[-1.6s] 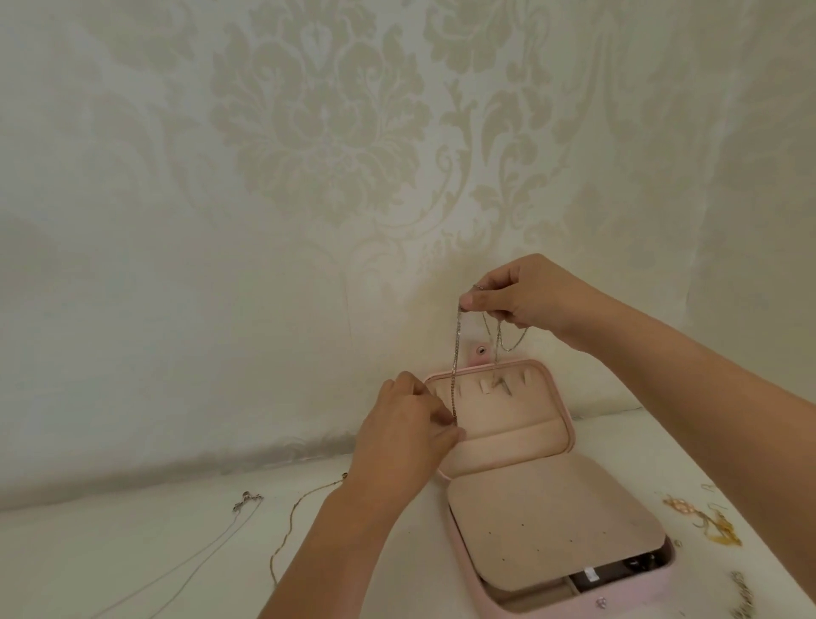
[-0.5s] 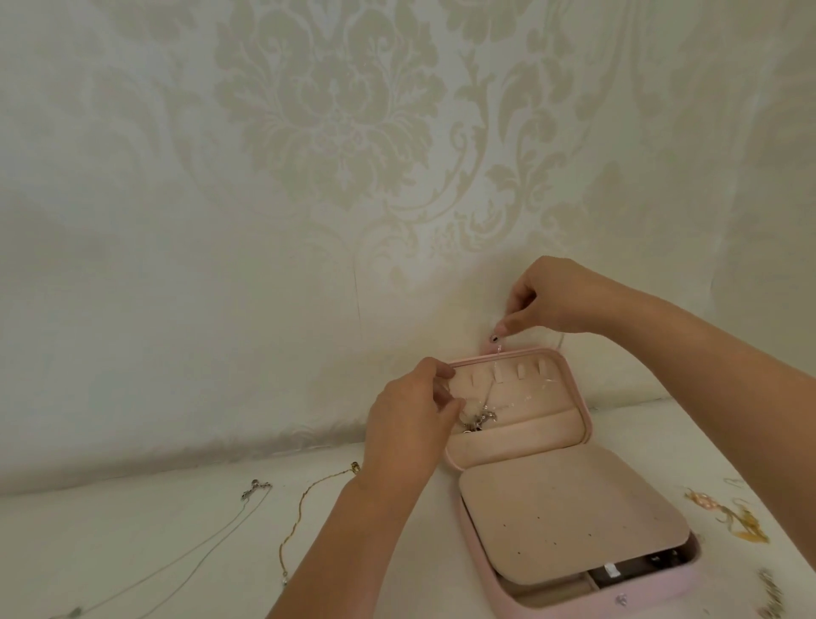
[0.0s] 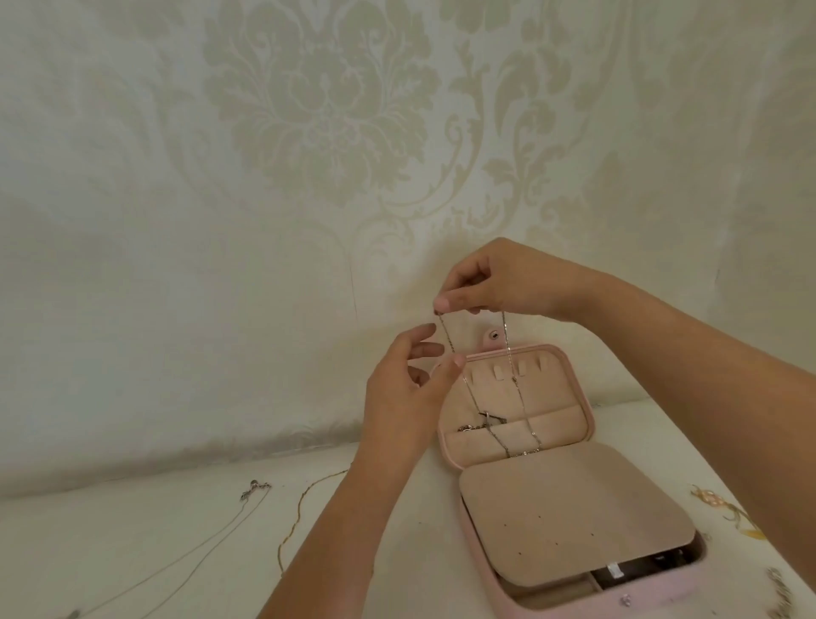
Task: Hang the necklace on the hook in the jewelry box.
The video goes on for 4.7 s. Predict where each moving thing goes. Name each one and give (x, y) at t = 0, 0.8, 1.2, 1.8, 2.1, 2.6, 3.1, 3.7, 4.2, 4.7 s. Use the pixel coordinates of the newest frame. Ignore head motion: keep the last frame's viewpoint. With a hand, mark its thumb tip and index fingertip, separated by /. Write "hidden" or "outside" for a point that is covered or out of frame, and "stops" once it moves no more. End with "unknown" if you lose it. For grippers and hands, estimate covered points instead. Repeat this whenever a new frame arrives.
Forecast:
thick silver chain necklace with charm: (488, 389) (498, 342) (474, 369) (470, 398) (465, 409) stops
left hand: (461, 352)/(443, 328) (451, 372)/(461, 369) (463, 376)/(430, 337) (450, 385)/(431, 361) (448, 381)/(441, 367) (445, 385)/(440, 361) (460, 384)/(439, 353) (456, 395)/(445, 361) (448, 389)/(427, 358) (425, 457)/(406, 471)
right hand: (429, 305)/(438, 313) (486, 226)/(475, 240) (445, 283)/(436, 291) (445, 342)/(435, 339) (444, 364)/(442, 361) (446, 367)/(447, 366) (470, 404)/(462, 397) (471, 435)/(459, 427) (510, 434)/(500, 421) (510, 512)/(520, 506)

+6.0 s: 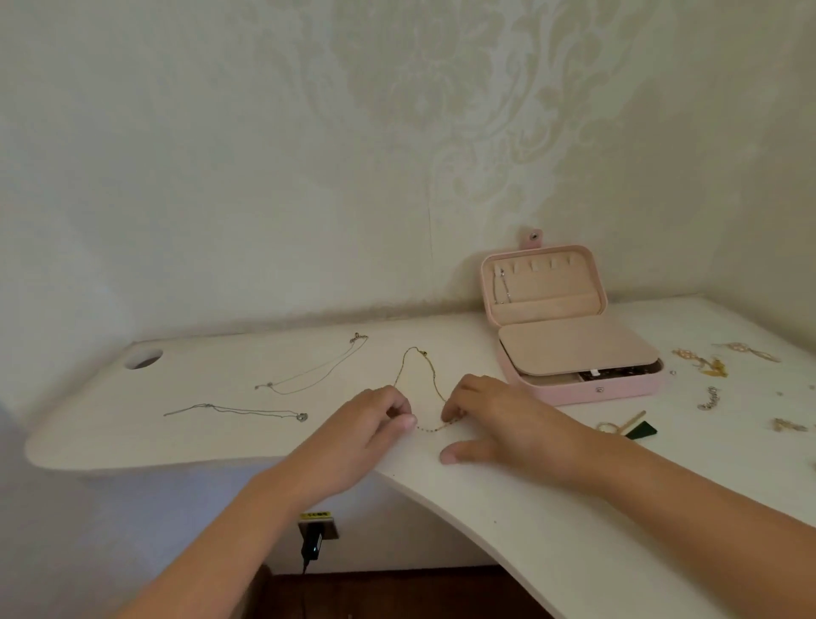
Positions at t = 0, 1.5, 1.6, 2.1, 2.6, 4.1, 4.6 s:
gold chain necklace: (420, 391) (437, 268) (482, 246) (580, 216) (581, 227) (576, 273) (576, 272)
left hand: (413, 415)/(409, 428) (363, 282)/(365, 286) (404, 283)/(414, 289) (536, 286)/(541, 283) (565, 273)/(548, 275) (566, 298)/(554, 291) (566, 299)/(555, 291)
right hand: (438, 451)/(439, 421) (550, 254)/(531, 255) (601, 197)/(580, 194) (614, 133)/(605, 129) (581, 150)/(575, 142) (579, 246)/(571, 244) (573, 246)/(571, 243)

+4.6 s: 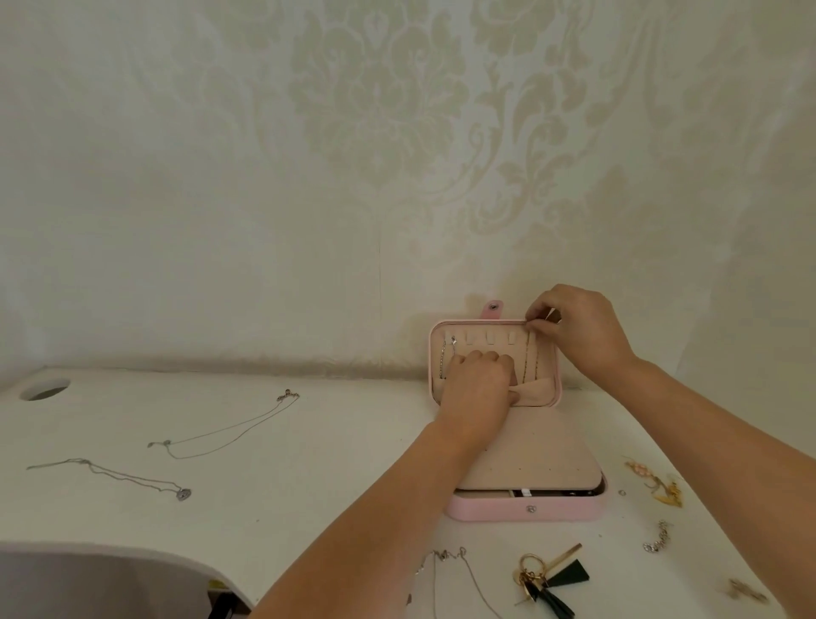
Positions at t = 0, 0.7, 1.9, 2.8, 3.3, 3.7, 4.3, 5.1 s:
thin silver necklace with round pendant: (119, 475) (119, 475) (119, 475) (184, 513) (188, 527) (187, 543) (267, 606) (330, 516)
left hand: (517, 383)/(507, 372) (517, 380)/(506, 372) (253, 441)/(267, 421) (233, 595)/(272, 526) (240, 563)/(254, 547) (228, 565)/(251, 543) (240, 610)/(284, 591) (273, 581)/(304, 566)
right hand: (530, 326)/(527, 323) (525, 330)/(531, 329) (347, 496)/(341, 468) (316, 514)/(309, 472) (299, 512)/(283, 516) (230, 546)/outside (241, 593)/(233, 616) (360, 421)/(377, 438)

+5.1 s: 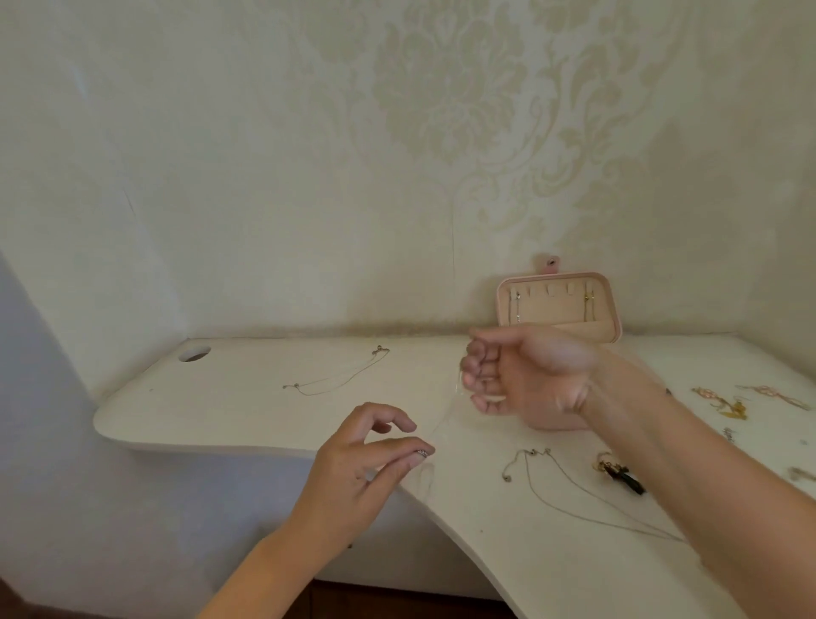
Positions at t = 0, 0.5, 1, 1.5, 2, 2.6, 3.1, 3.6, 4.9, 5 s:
thin silver necklace with round pendant: (446, 415) (522, 380) (580, 278) (600, 269) (578, 256) (561, 261) (559, 275) (553, 301) stops
left hand: (420, 445)/(436, 441) (472, 436)/(481, 432) (527, 339)/(531, 341) (555, 297)/(559, 296) (553, 307)/(553, 314) (555, 334)/(539, 329) (548, 336)/(537, 327) (549, 335)/(538, 328) (548, 333)/(540, 290) (549, 334)/(541, 305)
right hand: (465, 342)/(481, 351) (582, 279)/(581, 288) (630, 216)/(611, 229) (631, 226)/(611, 234) (577, 200)/(576, 203) (556, 200)/(561, 198) (555, 222)/(554, 221) (545, 280)/(540, 278) (548, 280)/(563, 290) (553, 284)/(565, 289)

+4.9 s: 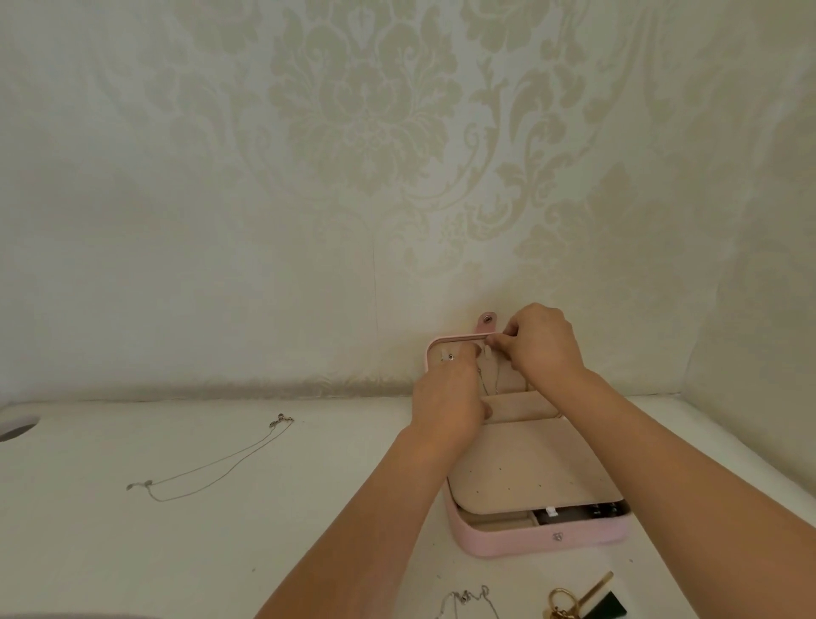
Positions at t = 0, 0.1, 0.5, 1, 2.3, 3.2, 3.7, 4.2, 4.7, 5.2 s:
long silver necklace with leaf pendant: (469, 604) (469, 604) (469, 604) (469, 604) outside outside (454, 559) (467, 560) (498, 466) (514, 468)
left hand: (486, 402)/(478, 348) (487, 403)/(479, 366) (483, 398)/(480, 381) (506, 445)/(502, 437) outside outside (331, 501)/(312, 506) (379, 485)/(396, 420) (533, 292)/(533, 314) (584, 272)/(539, 332)
right hand: (487, 335)/(504, 348) (492, 340)/(506, 346) (505, 360)/(505, 362) (580, 564)/(560, 545) outside outside outside outside outside (538, 321)/(539, 324)

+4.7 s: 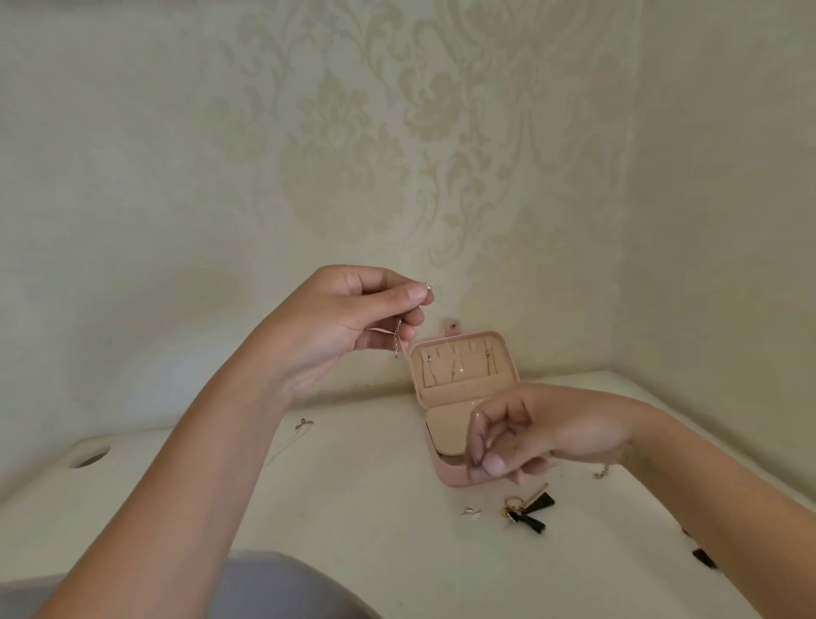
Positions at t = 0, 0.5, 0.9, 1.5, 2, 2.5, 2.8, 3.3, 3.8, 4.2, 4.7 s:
long silver necklace with leaf pendant: (444, 396) (451, 394) (476, 370) (462, 304) (444, 304) (436, 305) (445, 315) (443, 320) (445, 330) (448, 351) (450, 362)
left hand: (426, 295)/(434, 305) (455, 284)/(447, 316) (462, 276)/(463, 312) (465, 373)/(445, 368) (467, 381)/(459, 369) (436, 389)/(438, 380) (438, 389)/(439, 382) (436, 389)/(439, 382) (445, 385)/(439, 382) (434, 389)/(439, 382) (433, 390)/(439, 382)
right hand: (486, 472)/(484, 465) (441, 309)/(444, 311) (462, 285)/(464, 288) (451, 234)/(452, 238) (425, 235)/(425, 239) (422, 240)/(425, 245) (426, 252)/(429, 257) (428, 256)/(430, 260) (434, 275)/(430, 276) (440, 319)/(439, 316) (435, 345)/(436, 341)

